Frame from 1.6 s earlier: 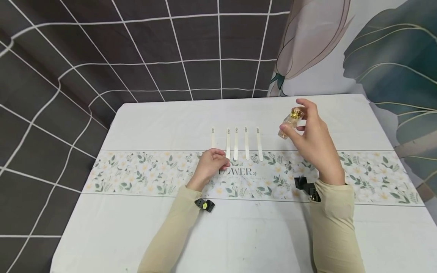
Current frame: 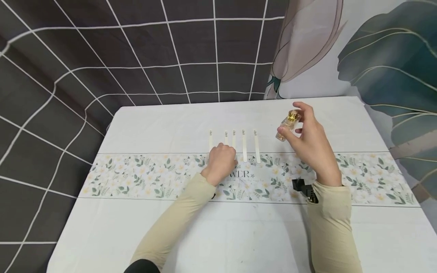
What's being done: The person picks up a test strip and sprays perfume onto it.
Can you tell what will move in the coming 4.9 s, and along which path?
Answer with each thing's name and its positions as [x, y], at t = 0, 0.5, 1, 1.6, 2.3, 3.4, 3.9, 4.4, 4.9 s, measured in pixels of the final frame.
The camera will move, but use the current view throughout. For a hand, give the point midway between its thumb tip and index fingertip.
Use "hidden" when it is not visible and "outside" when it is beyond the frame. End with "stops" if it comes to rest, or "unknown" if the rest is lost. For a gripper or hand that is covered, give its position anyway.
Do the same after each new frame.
glass perfume bottle with gold sprayer: [288, 124] [289, 124] [289, 125] [287, 124] [293, 113] [295, 117] [297, 116] [300, 115] [301, 113]
white paper test strip: [234, 140] [234, 141] [234, 139] [232, 133] [231, 111] [241, 111] stops
left hand: [237, 159] [235, 160] [235, 155] [227, 144] [220, 132] [229, 137] stops
right hand: [291, 116] [292, 115] [291, 115] [290, 115] [299, 98] [292, 104] [294, 102] [297, 101] [298, 100]

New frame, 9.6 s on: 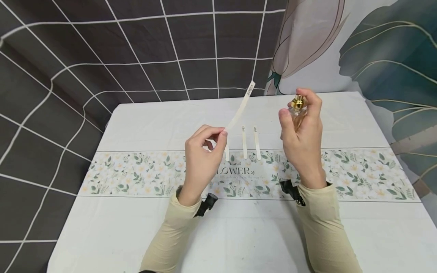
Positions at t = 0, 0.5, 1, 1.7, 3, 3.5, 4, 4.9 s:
glass perfume bottle with gold sprayer: [297, 111] [302, 112] [293, 120] [289, 125] [287, 126] [289, 125] stops
white paper test strip: hidden [246, 109] [243, 123] [238, 135] [238, 136] [243, 141] stops
left hand: [229, 132] [237, 131] [244, 139] [243, 147] [240, 144] [240, 145] [242, 140] [248, 156]
right hand: [293, 97] [300, 99] [294, 109] [289, 115] [289, 119] [289, 118] stops

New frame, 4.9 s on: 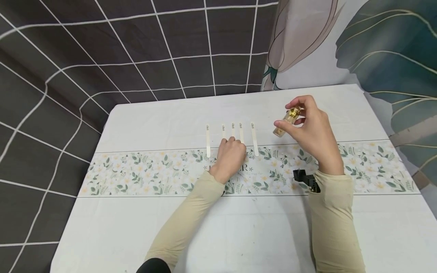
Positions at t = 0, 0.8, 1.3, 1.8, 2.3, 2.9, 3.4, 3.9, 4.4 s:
glass perfume bottle with gold sprayer: [287, 121] [286, 122] [291, 116] [299, 108] [293, 107] [294, 108] [303, 108] stops
white paper test strip: [241, 134] [239, 134] [232, 124] [222, 102] [227, 97] [229, 99] [236, 103] [241, 104] [243, 105]
left hand: [245, 153] [242, 144] [224, 131] [209, 119] [207, 118] [211, 121] [218, 124] [222, 126] [224, 127]
right hand: [288, 114] [286, 115] [291, 112] [303, 90] [296, 89] [289, 94] [296, 92] stops

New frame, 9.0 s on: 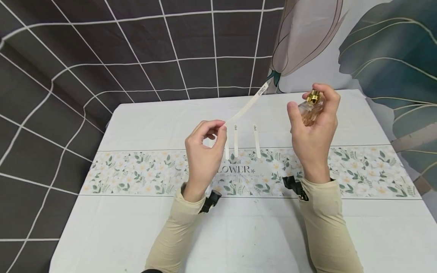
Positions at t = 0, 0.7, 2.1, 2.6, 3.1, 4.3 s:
glass perfume bottle with gold sprayer: [311, 109] [310, 109] [310, 110] [295, 126] [291, 135] [293, 136]
white paper test strip: [248, 104] [251, 107] [250, 120] [251, 136] [249, 138] [251, 141]
left hand: [227, 126] [230, 127] [253, 139] [254, 150] [252, 153] [265, 155]
right hand: [307, 92] [306, 93] [312, 94] [292, 121] [290, 137] [294, 131]

